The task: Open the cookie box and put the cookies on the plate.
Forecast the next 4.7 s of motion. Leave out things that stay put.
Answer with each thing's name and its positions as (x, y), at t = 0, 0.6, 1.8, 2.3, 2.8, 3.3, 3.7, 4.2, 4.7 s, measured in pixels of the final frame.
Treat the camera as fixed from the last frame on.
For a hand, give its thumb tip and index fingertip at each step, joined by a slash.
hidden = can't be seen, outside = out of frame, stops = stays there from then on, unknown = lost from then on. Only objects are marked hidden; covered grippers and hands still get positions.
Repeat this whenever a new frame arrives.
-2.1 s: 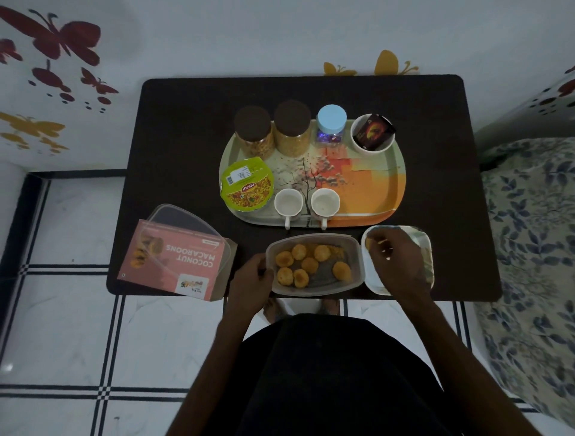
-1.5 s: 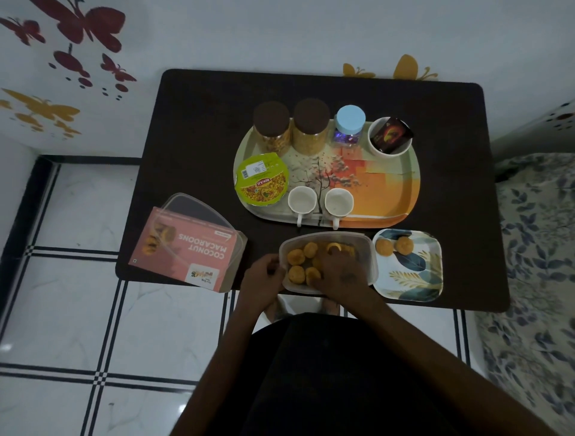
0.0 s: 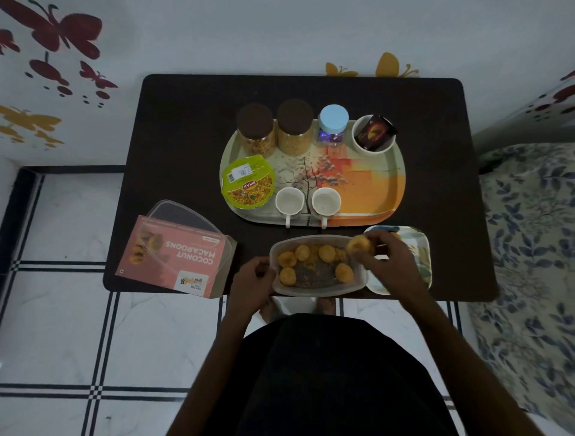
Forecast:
round golden macaroon: (358, 246) (378, 260) (377, 279) (377, 279) (376, 264) (375, 259) stops
right hand: (352, 252)/(359, 240) (377, 267)/(382, 255) (389, 263)/(391, 245) (372, 280)/(386, 250) (370, 267)/(394, 241) (369, 260)/(394, 240) (371, 258)/(401, 242) (379, 278)/(396, 259) (382, 264)/(396, 251)

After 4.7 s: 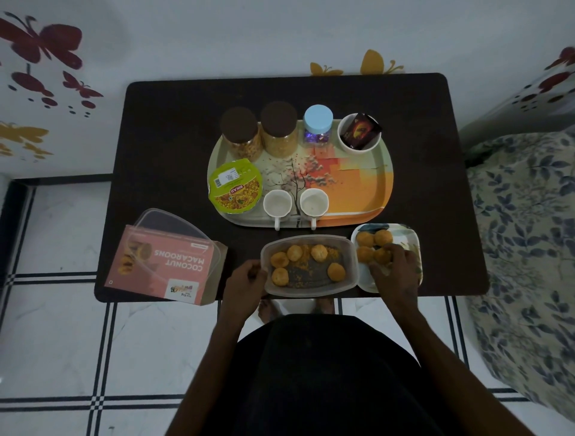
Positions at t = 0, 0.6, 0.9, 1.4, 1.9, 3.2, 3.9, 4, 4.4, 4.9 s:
round golden macaroon: (336, 271) (344, 265) (349, 261) (357, 254) (367, 272) hidden (366, 273) stops
round golden macaroon: (319, 253) (319, 253) (319, 253) (319, 253) (319, 253) (351, 258) (383, 272) stops
left hand: (265, 269)/(269, 267) (266, 269)/(270, 266) (266, 269)/(270, 266) (264, 268)/(269, 265) (265, 270)/(269, 266) (268, 270)/(270, 267) (215, 247)/(198, 228) (215, 254)/(193, 236) (224, 266)/(212, 258) (214, 254)/(204, 249)
right hand: (372, 262)/(386, 248) (325, 263)/(325, 262) (321, 265)/(322, 258) (352, 251)/(360, 243) (372, 274)/(373, 268) (356, 271)/(354, 255) (388, 269)/(387, 265) (388, 270)/(388, 266) (389, 263)/(391, 253) (387, 249)/(386, 234)

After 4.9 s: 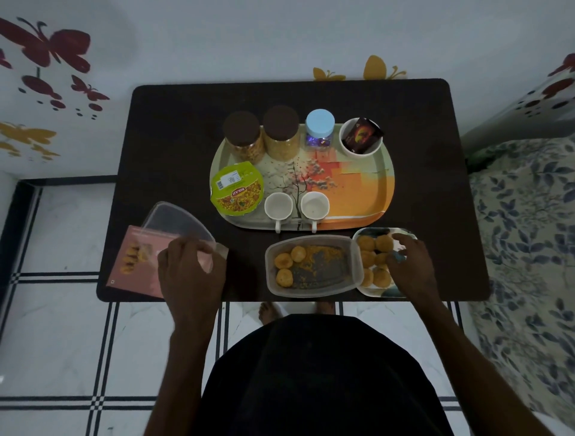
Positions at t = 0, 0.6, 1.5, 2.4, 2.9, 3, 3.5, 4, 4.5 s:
clear oval plastic lid: (181, 236) (291, 240) (313, 267) (311, 267) (310, 267) (309, 267) (309, 267) (312, 274) (306, 275)
clear oval macaroon tub: (314, 266) (314, 266) (314, 266) (311, 270) (310, 270) (310, 271) (309, 270) (312, 277) (307, 277)
left hand: (214, 256)/(205, 251) (243, 220)/(241, 218) (270, 261)/(269, 263) (282, 266)/(268, 238) (302, 292)/(293, 233) (303, 291)/(293, 233) (303, 293)/(294, 234) (270, 280)/(267, 278) (262, 271)/(260, 274)
right hand: (387, 253)/(387, 238) (338, 236)/(329, 226) (360, 261)/(358, 244) (329, 284)/(333, 232) (322, 294)/(315, 231) (322, 294)/(315, 232) (323, 295)/(315, 232) (354, 265)/(356, 259) (345, 269)/(349, 267)

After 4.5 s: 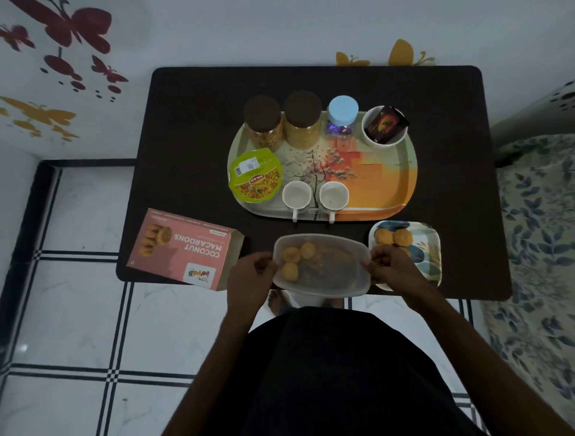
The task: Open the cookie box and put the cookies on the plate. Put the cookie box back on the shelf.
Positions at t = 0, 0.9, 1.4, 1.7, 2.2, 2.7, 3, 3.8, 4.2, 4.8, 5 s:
pink coconut macaroons box: (184, 249) (203, 251) (217, 259) (256, 257) (448, 314) outside outside outside outside outside outside
clear oval plastic lid: (322, 265) (256, 260) hidden hidden hidden hidden hidden hidden hidden hidden hidden
clear oval macaroon tub: (322, 268) (249, 265) hidden hidden hidden hidden hidden hidden hidden hidden hidden
left hand: (279, 259)/(276, 262) (189, 252)/(165, 243) (194, 256)/(189, 253) (215, 253)/(211, 235) (426, 280)/(428, 258) outside outside outside outside outside outside
right hand: (363, 262)/(366, 259) (268, 254)/(270, 256) (245, 258)/(260, 253) (293, 264)/(305, 260) (524, 366)/(515, 346) outside outside outside outside outside outside

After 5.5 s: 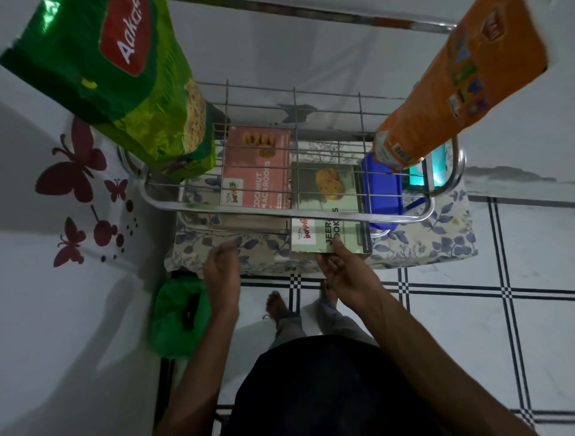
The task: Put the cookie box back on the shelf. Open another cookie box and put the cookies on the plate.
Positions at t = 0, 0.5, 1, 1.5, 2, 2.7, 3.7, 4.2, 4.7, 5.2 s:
green jeera cookies box: (328, 209) (340, 250) (376, 386) outside outside outside outside stops
left hand: (234, 246)/(237, 246) (320, 267)/(320, 265) (389, 428)/(381, 417) outside outside outside outside outside outside outside
right hand: (331, 238)/(321, 240) (355, 281)/(343, 277) (431, 409)/(413, 403) outside outside outside outside outside outside outside

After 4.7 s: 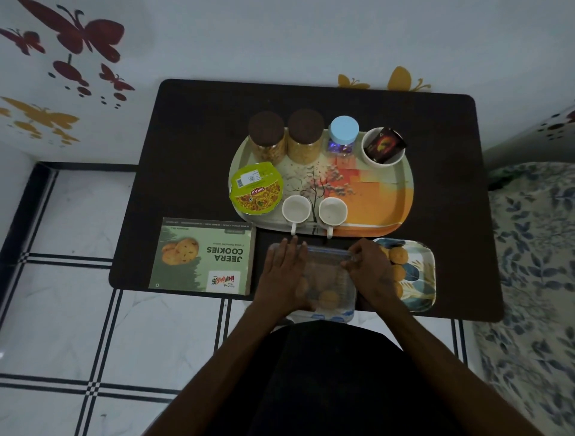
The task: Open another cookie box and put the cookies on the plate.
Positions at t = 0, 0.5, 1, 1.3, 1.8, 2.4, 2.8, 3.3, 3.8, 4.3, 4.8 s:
clear rectangular plastic lid: (312, 280) (312, 283) (314, 286) (313, 282) (315, 279) (317, 278) (292, 264) (193, 251) stops
left hand: (314, 317)/(299, 252) (314, 305)/(299, 253) (310, 309)/(297, 252) (320, 327)/(304, 260) (316, 328)/(304, 258) (326, 319)/(309, 255) (283, 306)/(277, 279) (191, 281)/(193, 279) (184, 285)/(158, 286) (286, 289)/(282, 264) (287, 293)/(284, 272)
right hand: (342, 264)/(350, 254) (343, 265)/(357, 268) (344, 288)/(358, 278) (350, 275)/(361, 264) (346, 290)/(358, 275) (353, 286)/(355, 286) (305, 266)/(301, 265) (309, 273)/(305, 271) (300, 291)/(300, 273) (308, 296)/(313, 290) (424, 268)/(428, 266)

